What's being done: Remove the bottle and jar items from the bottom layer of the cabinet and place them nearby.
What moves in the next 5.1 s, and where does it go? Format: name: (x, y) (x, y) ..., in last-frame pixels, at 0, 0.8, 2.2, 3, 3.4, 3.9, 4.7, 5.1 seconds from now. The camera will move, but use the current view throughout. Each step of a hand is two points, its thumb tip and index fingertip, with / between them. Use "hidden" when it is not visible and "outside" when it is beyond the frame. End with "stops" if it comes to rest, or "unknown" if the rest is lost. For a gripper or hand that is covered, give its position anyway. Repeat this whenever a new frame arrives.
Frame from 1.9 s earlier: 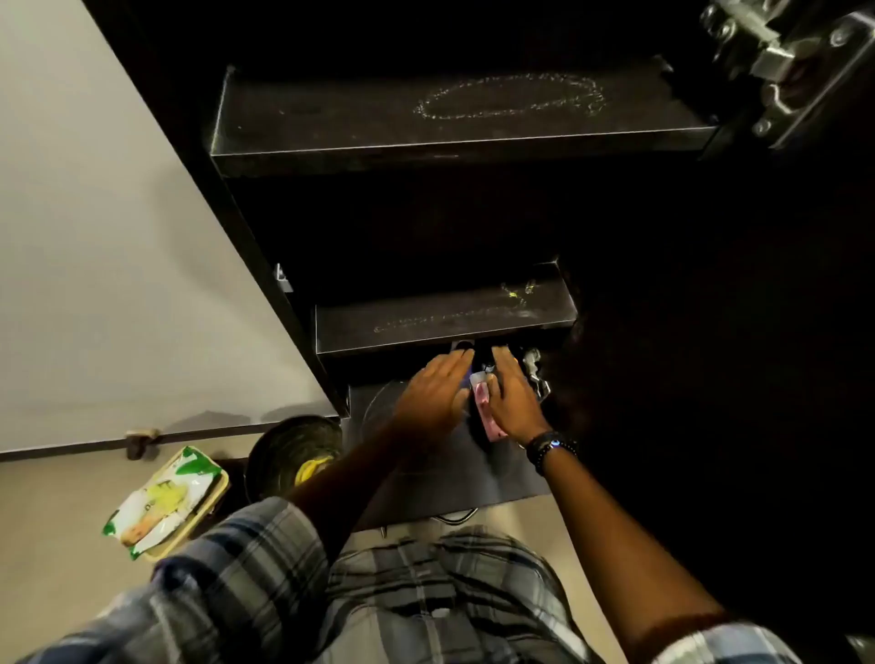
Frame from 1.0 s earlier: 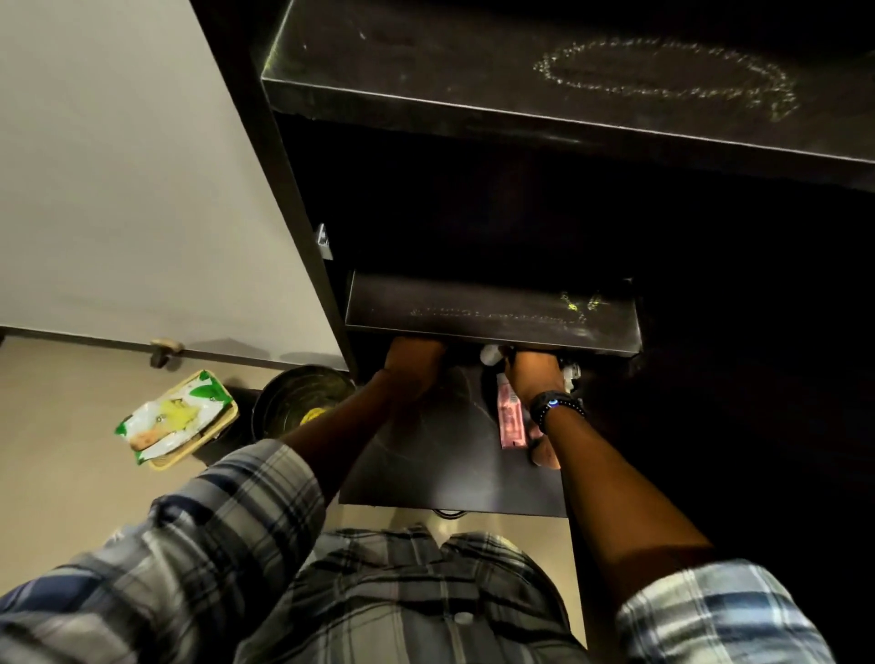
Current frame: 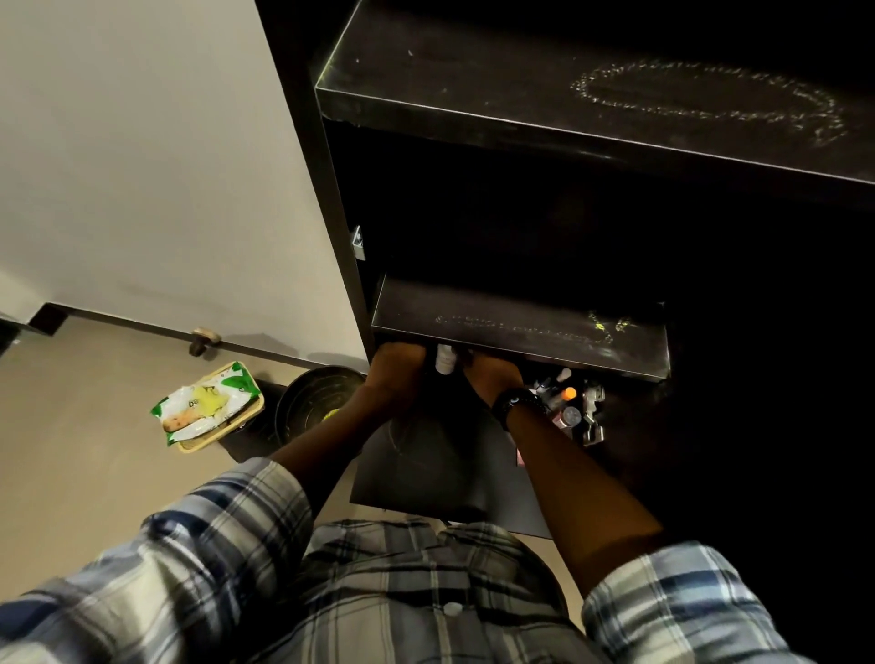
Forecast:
pink bottle with grey cap: (520, 427) (510, 411) (402, 420) stops
bottle with round peach cap: (563, 475) (563, 475) (563, 475) (566, 473) (568, 472) (551, 466) (428, 426) (429, 429)
small bottle with pink cap: hidden (557, 447) (557, 447) (563, 449) (543, 448) (519, 445) (403, 439) (406, 440)
left hand: (426, 366)/(422, 367) (424, 455)/(412, 415) (359, 469)/(358, 431) (537, 457)/(567, 434) (547, 445)/(564, 432) (520, 441)/(511, 433) (407, 443)/(404, 426) (410, 442)/(407, 429)
right hand: (450, 356)/(456, 345) (486, 451)/(497, 435) (416, 430)/(417, 442) (583, 504)/(578, 457) (587, 498)/(588, 451) (561, 472)/(566, 458) (430, 433)/(430, 426) (429, 422)/(435, 415)

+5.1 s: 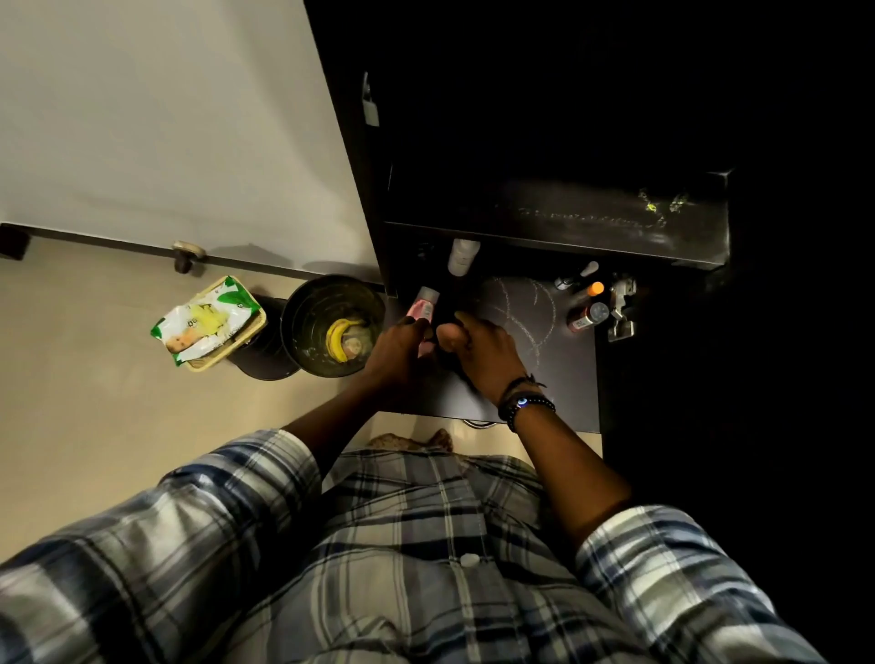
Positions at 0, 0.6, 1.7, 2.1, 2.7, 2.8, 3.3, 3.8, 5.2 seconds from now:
slim tube with orange cap: (591, 290) hidden hidden (476, 285) (455, 283) stops
dark jar with grey lid: (589, 315) (569, 306) (568, 309) (499, 294) (485, 305) (480, 306) (471, 307) stops
small bottle with white cap: (587, 271) (587, 271) (587, 271) (587, 271) (587, 271) (587, 271) (587, 271) hidden (521, 316)
small glass bottle with black cap: (565, 282) (565, 282) (565, 282) (565, 282) (565, 282) (565, 282) (565, 282) (565, 282) (486, 317)
left hand: (432, 350)/(426, 336) (453, 347)/(433, 309) (444, 330)/(444, 298) (462, 296)/(465, 270) (460, 287)/(457, 283) (463, 284)/(458, 280) (459, 284)/(449, 273) (455, 283)/(450, 267) (481, 331)/(479, 329)
right hand: (452, 328)/(456, 320) (556, 307)/(583, 293) (572, 309)/(567, 302) (485, 292)/(501, 253) (475, 313)/(487, 271) (470, 314)/(482, 275) (469, 317)/(470, 287) (559, 287)/(576, 277) (484, 317)/(496, 321)

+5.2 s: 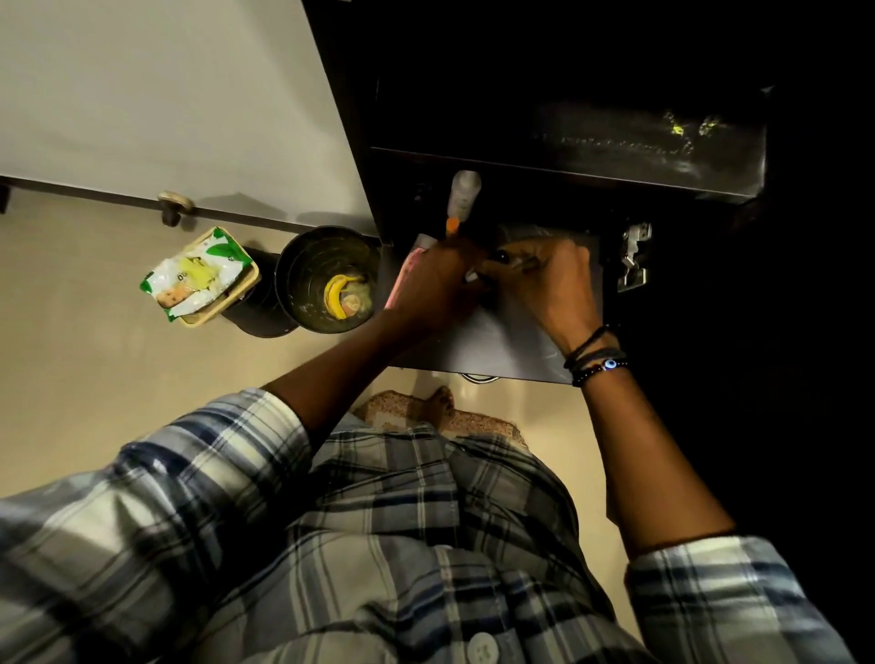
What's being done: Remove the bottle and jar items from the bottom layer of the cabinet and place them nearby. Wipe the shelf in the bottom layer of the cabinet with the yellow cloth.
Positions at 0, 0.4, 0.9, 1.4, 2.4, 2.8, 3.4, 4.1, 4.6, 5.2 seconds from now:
small bottle with white cap: (525, 261) (493, 275) (466, 296) (469, 300) hidden hidden hidden hidden hidden hidden
small glass bottle with black cap: (487, 264) (390, 296) (390, 326) (392, 329) (363, 329) (363, 329) (363, 329) (363, 329) hidden hidden
yellow cloth: (198, 271) (198, 271) (198, 271) (198, 271) (198, 271) (198, 271) (193, 275) (204, 294) (450, 317) (544, 280)
left hand: (481, 279)/(479, 277) (409, 303)/(400, 278) (399, 345)/(401, 335) (402, 338)/(398, 314) (134, 325)/(135, 301) (113, 324)/(100, 308) (142, 337)/(139, 332) (197, 308)/(204, 306) (409, 336)/(413, 323) (507, 259)/(555, 191)
right hand: (484, 262)/(497, 267) (488, 281)/(476, 272) (480, 278)/(462, 278) (489, 285)/(469, 273) (183, 303)/(181, 274) (168, 303)/(173, 282) (198, 286)/(205, 272) (208, 310)/(212, 297) (458, 328)/(454, 304) (549, 319)/(545, 293)

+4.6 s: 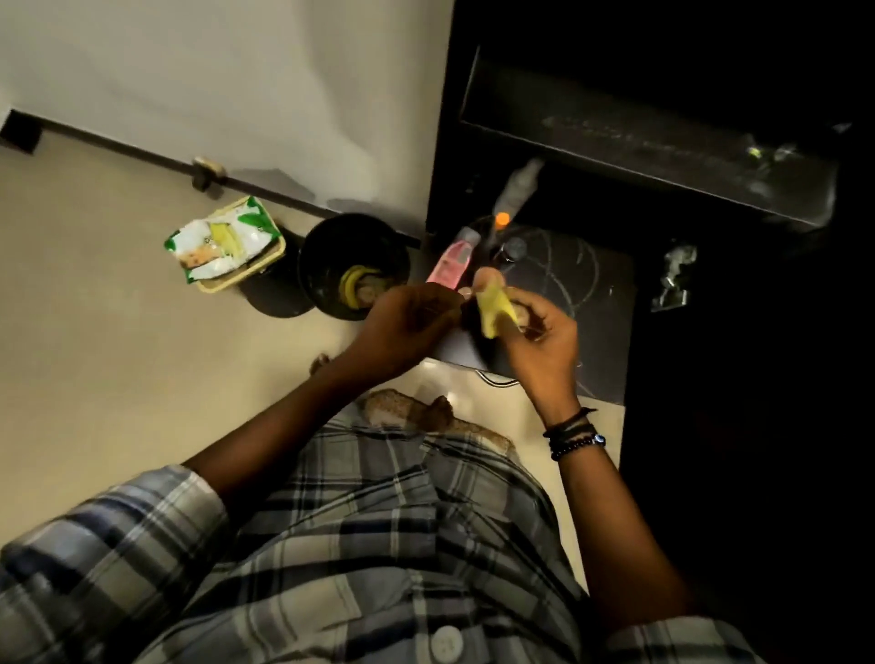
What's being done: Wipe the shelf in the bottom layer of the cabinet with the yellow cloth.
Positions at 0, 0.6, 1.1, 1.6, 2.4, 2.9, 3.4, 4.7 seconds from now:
yellow cloth: (494, 307) (578, 290) (557, 260) (568, 234) (553, 359) (511, 349) (508, 338) (594, 237)
left hand: (456, 317)/(460, 305) (570, 251)/(635, 188) (526, 245)/(602, 156) (525, 248)/(606, 161) (524, 240)/(605, 157) (515, 234)/(603, 157) (517, 237)/(602, 155) (522, 228)/(611, 156)
right hand: (501, 318)/(502, 293) (579, 329)/(577, 303) (549, 293)/(550, 278) (544, 273)/(553, 242) (548, 402)/(550, 365) (508, 392)/(508, 355) (498, 380)/(500, 340) (577, 269)/(587, 240)

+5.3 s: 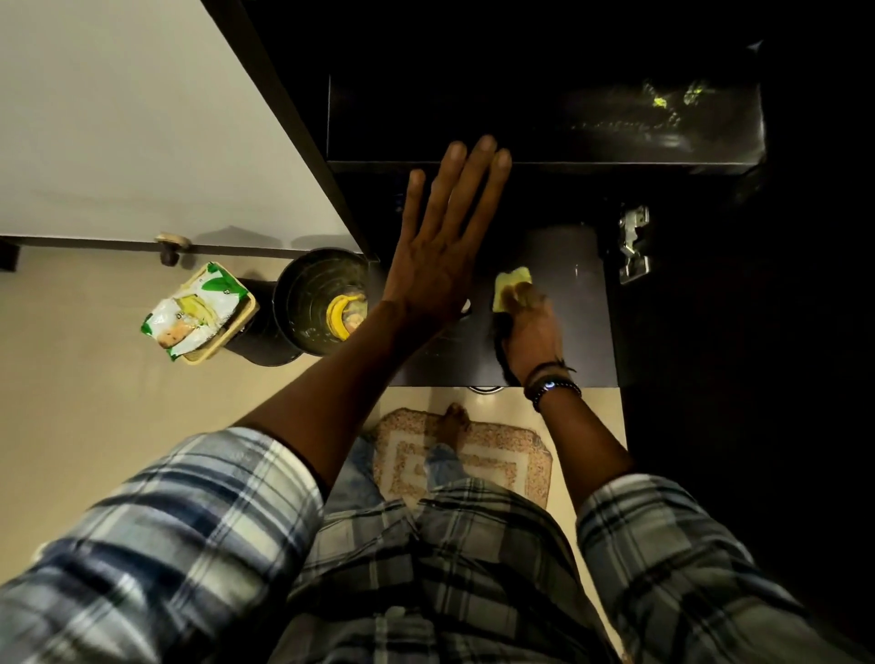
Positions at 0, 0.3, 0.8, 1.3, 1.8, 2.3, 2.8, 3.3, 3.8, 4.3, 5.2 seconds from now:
yellow cloth: (511, 288) (516, 344) (491, 365) (526, 353) (545, 300) (535, 211) (565, 206) (576, 206) (559, 241) (546, 347) (552, 114)
left hand: (439, 244)/(490, 151) (435, 247)/(488, 157) (439, 247)/(490, 155) (441, 246)/(490, 154) (441, 241)/(488, 154) (452, 238)/(488, 156) (451, 237)/(489, 155) (444, 241)/(494, 154) (443, 243)/(490, 156) (414, 352)/(417, 277) (391, 352)/(368, 301)
right hand: (512, 324)/(508, 289) (532, 400)/(518, 353) (507, 409)/(494, 365) (523, 405)/(522, 383) (532, 348)/(544, 311) (521, 245)/(535, 212) (542, 241)/(556, 215) (543, 236)/(569, 210) (536, 283)/(549, 261) (541, 373)/(539, 358) (553, 171)/(548, 149)

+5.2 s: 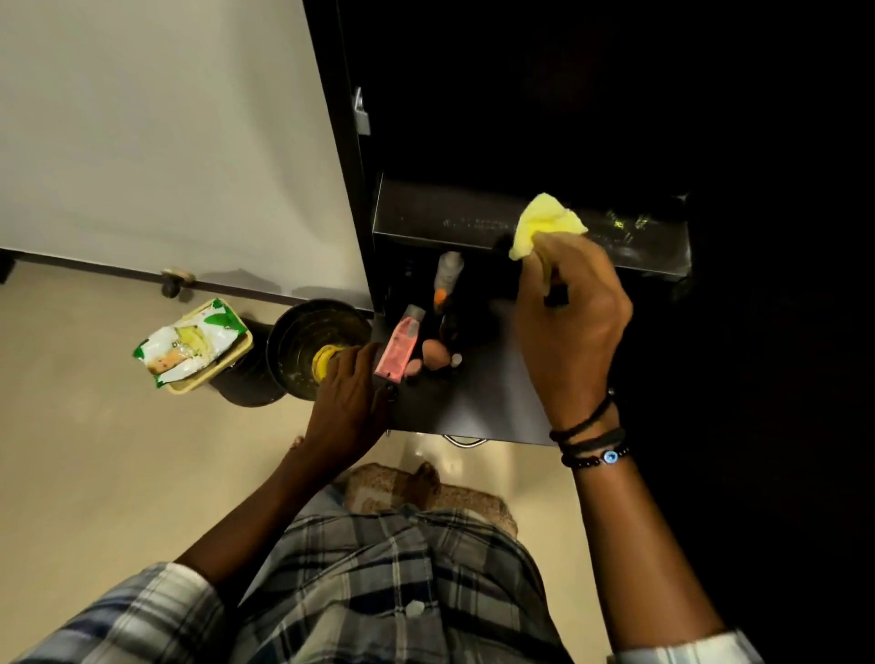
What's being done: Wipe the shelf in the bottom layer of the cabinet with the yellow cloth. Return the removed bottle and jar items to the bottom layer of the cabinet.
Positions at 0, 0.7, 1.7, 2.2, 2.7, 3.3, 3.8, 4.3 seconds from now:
bottle with round peach cap: (435, 355) (435, 355) (556, 344) (564, 308) stops
small bottle with pink cap: (413, 367) (413, 367) (498, 356) (520, 323) (539, 294) stops
dark jar with grey lid: (450, 327) (450, 327) (450, 327) (450, 327) (450, 327) (450, 326) (492, 322) hidden
small bottle with white cap: (455, 361) (455, 361) hidden hidden hidden (457, 362) (564, 361) (574, 357)
yellow cloth: (544, 223) (512, 201) stops
left hand: (394, 389)/(380, 343) (402, 399)/(392, 355) (506, 354)/(495, 363) unknown
right hand: (544, 261)/(541, 246) (458, 373)/(466, 340) (559, 339)/(562, 346) (589, 302)/(582, 306) (581, 314)/(579, 300) (450, 368)/(449, 347) (571, 366)/(565, 357) (582, 360)/(578, 355)

